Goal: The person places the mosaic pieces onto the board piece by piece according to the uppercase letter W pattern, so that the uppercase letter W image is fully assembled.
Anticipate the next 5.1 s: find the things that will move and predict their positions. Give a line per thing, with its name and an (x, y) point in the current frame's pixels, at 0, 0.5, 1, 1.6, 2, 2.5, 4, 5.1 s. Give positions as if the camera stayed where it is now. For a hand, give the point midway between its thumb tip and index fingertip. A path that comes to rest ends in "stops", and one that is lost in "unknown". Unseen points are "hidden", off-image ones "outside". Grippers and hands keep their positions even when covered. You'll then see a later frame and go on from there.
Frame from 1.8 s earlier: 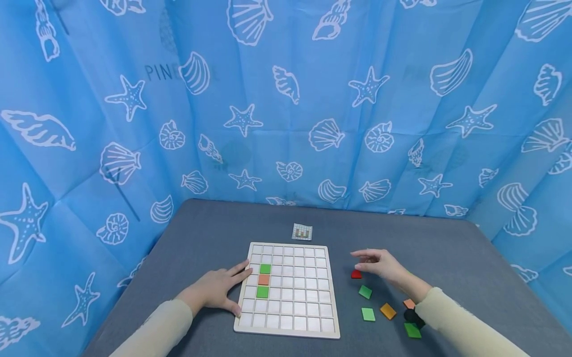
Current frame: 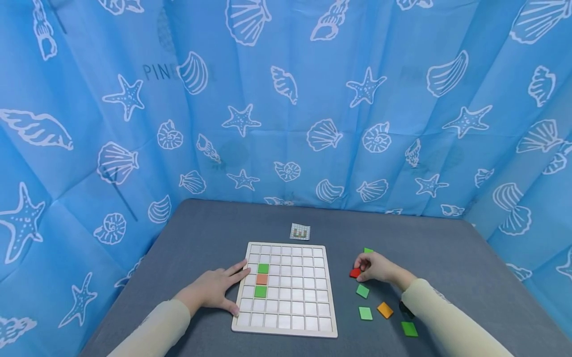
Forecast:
red quarter-circle tile: (355, 273) (354, 271) (348, 273) (334, 264) (319, 266) (306, 275) (264, 303) (259, 304)
right hand: (362, 276) (360, 276) (354, 274) (339, 269) (324, 266) (310, 271) (269, 299) (265, 300)

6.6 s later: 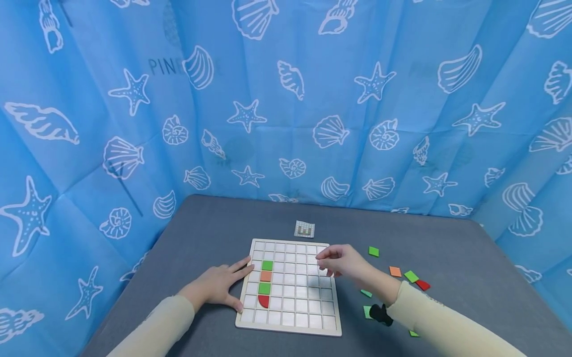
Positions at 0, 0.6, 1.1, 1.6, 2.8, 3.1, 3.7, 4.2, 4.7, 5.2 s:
teal green square tile: (366, 293) (366, 293) (366, 293) (366, 293) (371, 291) (372, 290) (369, 288) (355, 276) (344, 275) (332, 277)
right hand: (322, 262) (345, 260) (360, 264) (370, 284) (375, 293) (377, 291) (375, 288) (359, 274) (348, 273) (337, 272)

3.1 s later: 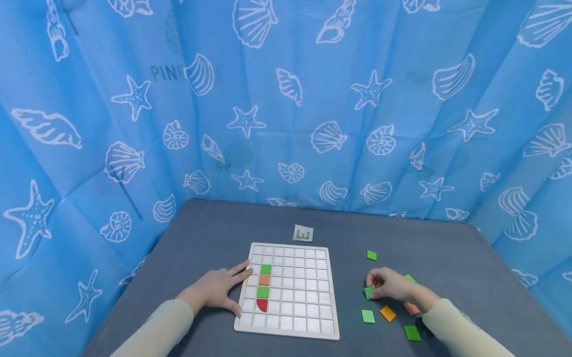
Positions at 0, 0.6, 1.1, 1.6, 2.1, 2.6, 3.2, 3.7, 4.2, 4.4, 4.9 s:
teal green square tile: (369, 293) (366, 290) (353, 279) (342, 278) (330, 280) (320, 285) (306, 291) (292, 295) (281, 295) (280, 296) (277, 300)
left hand: (255, 291) (255, 291) (255, 290) (255, 291) (255, 291) (255, 290) (254, 291) (254, 290) (258, 275) stops
right hand: (375, 294) (372, 291) (357, 277) (346, 276) (335, 275) (326, 282) (312, 289) (299, 295) (289, 294) (287, 294) (284, 299)

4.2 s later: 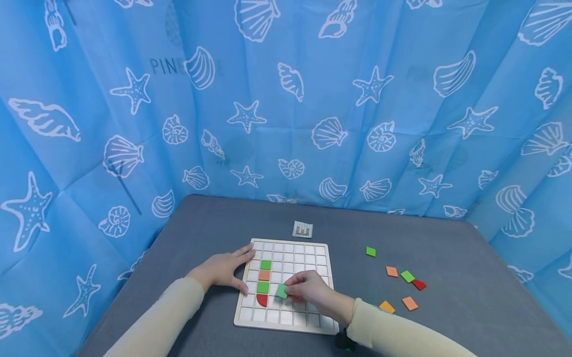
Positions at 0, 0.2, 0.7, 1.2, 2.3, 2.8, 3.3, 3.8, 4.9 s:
teal green square tile: (282, 291) (281, 291) (277, 296) (275, 300) stops
right hand: (289, 290) (287, 290) (284, 295) (281, 297) (290, 290) (317, 274) (348, 260) (369, 263) (397, 271)

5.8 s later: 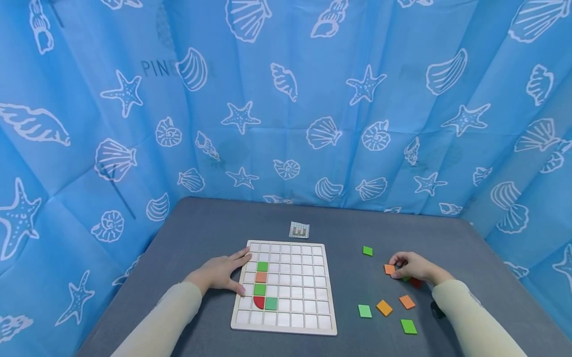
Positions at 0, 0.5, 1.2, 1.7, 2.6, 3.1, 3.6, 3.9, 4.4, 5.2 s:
salmon orange square tile: (390, 269) (391, 269) (384, 261) (365, 258) (329, 266) (318, 271) (308, 274) (303, 274) (295, 275) (289, 275)
right hand: (397, 272) (400, 271) (391, 263) (372, 259) (337, 265) (325, 270) (316, 273) (311, 272) (302, 273) (294, 272)

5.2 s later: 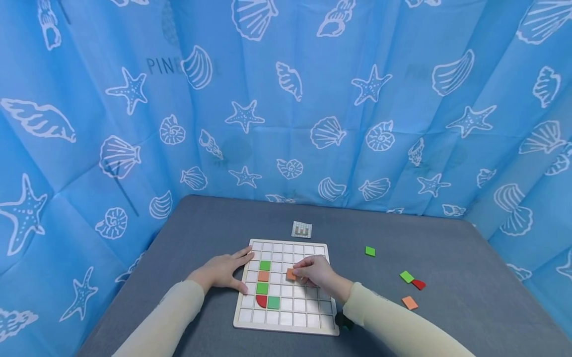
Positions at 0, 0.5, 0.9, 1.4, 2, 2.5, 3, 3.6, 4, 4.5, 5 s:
right hand: (296, 271) (293, 273) (294, 275) (298, 274) (329, 258) (357, 245) (377, 247) (378, 252) (377, 253) (379, 255) (379, 246)

